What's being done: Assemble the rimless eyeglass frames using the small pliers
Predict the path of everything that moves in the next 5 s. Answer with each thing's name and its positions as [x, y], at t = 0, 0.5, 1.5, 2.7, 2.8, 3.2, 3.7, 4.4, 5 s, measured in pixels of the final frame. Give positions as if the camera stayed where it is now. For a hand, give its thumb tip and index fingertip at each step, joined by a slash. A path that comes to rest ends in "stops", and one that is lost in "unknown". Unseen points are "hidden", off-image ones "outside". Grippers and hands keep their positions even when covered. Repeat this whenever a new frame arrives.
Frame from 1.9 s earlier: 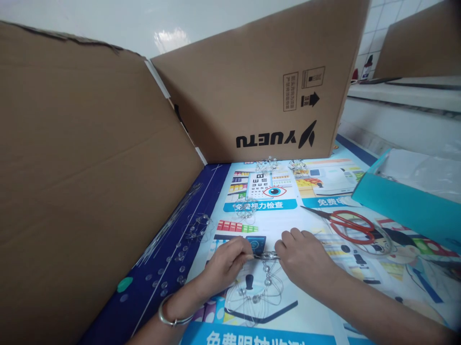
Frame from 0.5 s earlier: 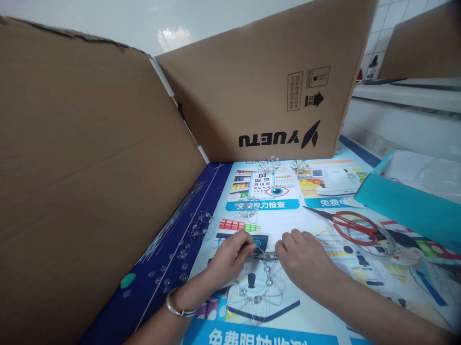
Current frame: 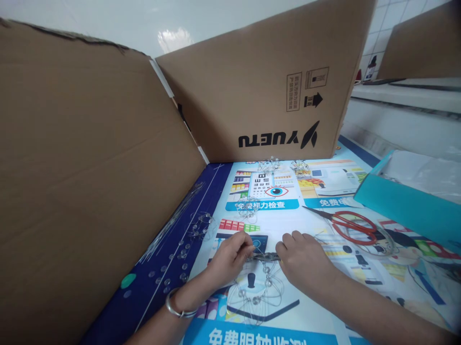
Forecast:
left hand: [251, 246]/[250, 250] [250, 249]/[250, 255] [251, 253]/[249, 259] [249, 253]/[248, 257] [249, 252]/[248, 257] [249, 255]/[251, 259] [249, 256]/[253, 260] [250, 269]/[250, 277] [249, 255]/[251, 259]

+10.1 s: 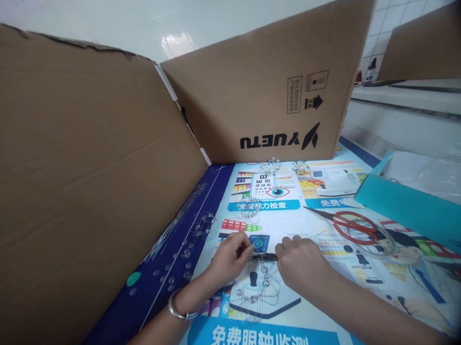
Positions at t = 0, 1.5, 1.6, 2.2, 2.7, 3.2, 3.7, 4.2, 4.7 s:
small yellow-handled pliers: [272, 257] [276, 257] [276, 258] [278, 257] [281, 253] [290, 265] [287, 264] [282, 274] [259, 323]
left hand: [251, 246]/[248, 251] [252, 248]/[249, 252] [252, 249]/[249, 253] [252, 250]/[251, 253] [253, 252]/[250, 253] [254, 255]/[252, 255] [251, 259]/[256, 260] [255, 252]/[257, 256] [252, 251]/[253, 256]
right hand: [282, 257]/[284, 258] [286, 256]/[286, 256] [288, 257]/[287, 256] [290, 257]/[289, 256] [295, 254]/[292, 253] [304, 267]/[303, 265] [298, 263]/[299, 264] [293, 280]/[292, 276] [274, 317]/[260, 305]

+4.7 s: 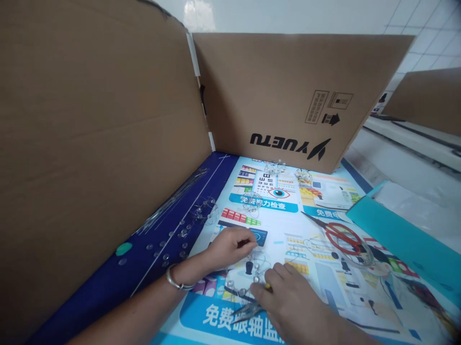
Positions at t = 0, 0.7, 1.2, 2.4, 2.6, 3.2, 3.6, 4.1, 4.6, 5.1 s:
small yellow-handled pliers: [254, 308] [268, 280] [268, 281] [265, 284] [265, 283] [267, 282] [268, 282] [265, 281] stops
left hand: [254, 244]/[254, 248] [257, 247]/[257, 250] [259, 247]/[258, 252] [258, 248]/[258, 254] [256, 248]/[257, 254] [256, 248]/[257, 253] [257, 249]/[257, 252] [256, 250]/[256, 253] [256, 253]/[258, 256] [254, 252]/[255, 259]
right hand: [267, 304]/[256, 292] [280, 274]/[266, 268] [279, 274]/[268, 268] [276, 278]/[260, 268] [277, 278]/[263, 270] [277, 278]/[263, 269] [278, 274]/[264, 270] [276, 275]/[265, 274] stops

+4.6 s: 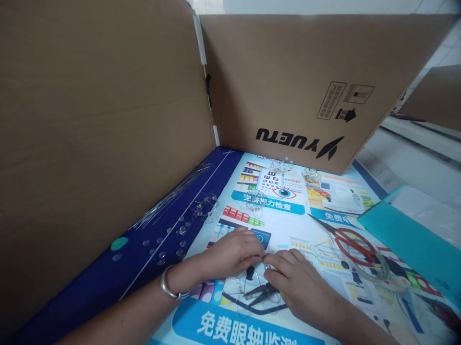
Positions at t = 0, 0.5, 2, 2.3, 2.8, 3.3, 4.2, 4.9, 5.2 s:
small yellow-handled pliers: [268, 289] [268, 288] [269, 287] [268, 284] [270, 281] [281, 264] [281, 262] stops
right hand: [278, 280]/[267, 281] [276, 281]/[267, 283] [282, 279]/[262, 268] [281, 278]/[261, 269] [279, 276]/[266, 276] [298, 269]/[286, 263] [294, 262]/[290, 261] [298, 266]/[290, 266] [296, 265]/[291, 267]

